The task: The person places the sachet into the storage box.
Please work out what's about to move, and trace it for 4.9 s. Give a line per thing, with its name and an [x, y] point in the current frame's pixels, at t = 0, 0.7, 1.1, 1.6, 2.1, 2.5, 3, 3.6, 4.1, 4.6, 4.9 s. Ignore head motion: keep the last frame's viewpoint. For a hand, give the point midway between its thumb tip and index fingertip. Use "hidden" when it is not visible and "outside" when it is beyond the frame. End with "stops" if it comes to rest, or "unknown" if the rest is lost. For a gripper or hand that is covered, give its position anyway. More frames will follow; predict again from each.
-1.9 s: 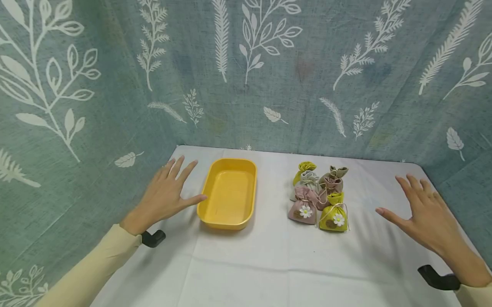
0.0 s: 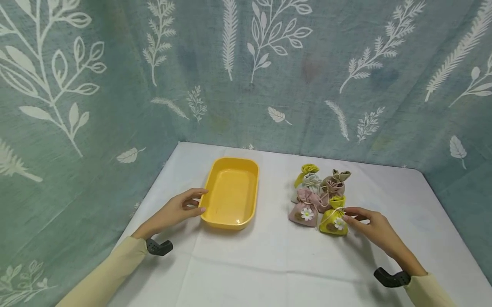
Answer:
yellow sachet with white flower: [334, 219] [335, 223] [335, 224] [333, 222] [326, 218] [319, 212] [305, 205] [286, 197] [272, 189] [259, 181] [252, 178]
right hand: [333, 212] [329, 214] [327, 218] [325, 219] [316, 213] [310, 207] [300, 203] [279, 196] [263, 188] [251, 180] [243, 176]

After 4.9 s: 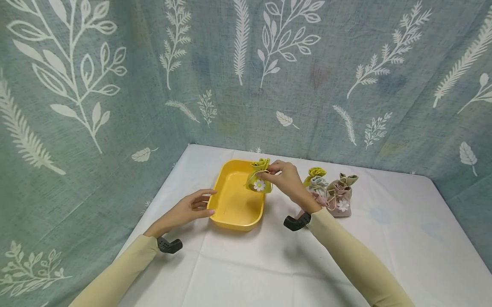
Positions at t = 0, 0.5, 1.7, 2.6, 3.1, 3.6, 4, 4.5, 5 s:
pink sachet with white flower: [312, 212] [312, 212] [312, 212] [312, 212] [312, 212] [312, 212] [321, 209] stops
right hand: [251, 176] [246, 168] [259, 167] [304, 179] [316, 192] [315, 206] [310, 212] [311, 214] [305, 212]

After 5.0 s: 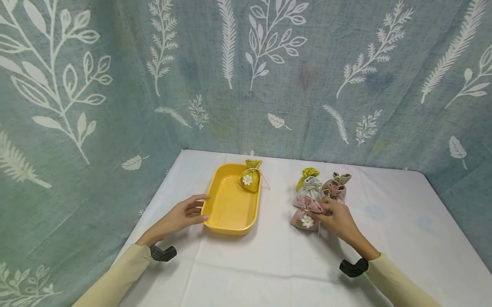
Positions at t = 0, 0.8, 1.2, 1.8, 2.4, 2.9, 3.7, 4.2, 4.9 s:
pink sachet with white flower: [307, 216] [301, 207] [296, 203] [282, 194] [266, 183] [248, 178] [232, 177] stops
right hand: [300, 213] [299, 207] [291, 200] [279, 193] [263, 183] [243, 177] [225, 176] [227, 170] [253, 169]

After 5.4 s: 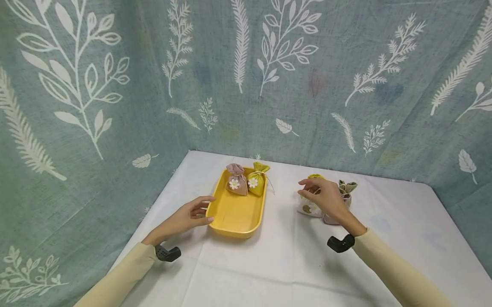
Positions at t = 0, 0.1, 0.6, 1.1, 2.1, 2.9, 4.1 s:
pink sachet with white flower: [332, 217] [332, 217] [332, 217] [332, 217] [337, 210] [339, 214] [320, 210]
right hand: [289, 188] [295, 190] [310, 195] [326, 195] [332, 206] [335, 214] [315, 209]

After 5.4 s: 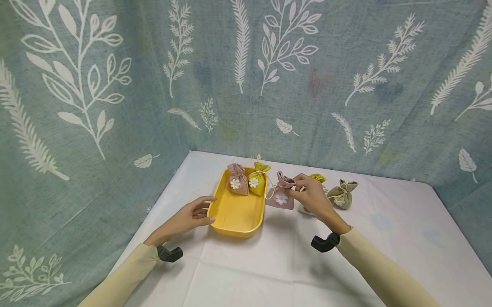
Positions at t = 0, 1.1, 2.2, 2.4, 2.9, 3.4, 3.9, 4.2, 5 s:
pink sachet with white flower: [281, 194] [250, 190] [253, 198] stops
pale gray sachet with white flower: [306, 209] [306, 209] [306, 209] [306, 209] [306, 209] [306, 209] [312, 202] [312, 203] [308, 199]
right hand: [278, 194] [249, 192] [272, 188] [284, 189] [307, 189] [312, 196] [308, 198] [308, 203] [301, 196]

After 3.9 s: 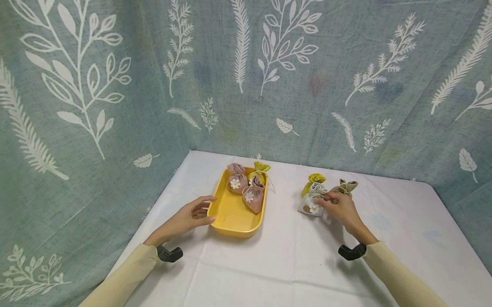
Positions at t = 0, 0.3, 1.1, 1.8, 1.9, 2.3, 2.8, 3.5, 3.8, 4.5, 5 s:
pale gray sachet with white flower: [312, 202] [312, 203] [308, 199] [284, 193] [280, 193] [264, 192] [244, 192] [231, 190] stops
right hand: [308, 198] [308, 203] [301, 195] [279, 190] [275, 189] [258, 188] [238, 190] [225, 188] [227, 186] [262, 182] [296, 190]

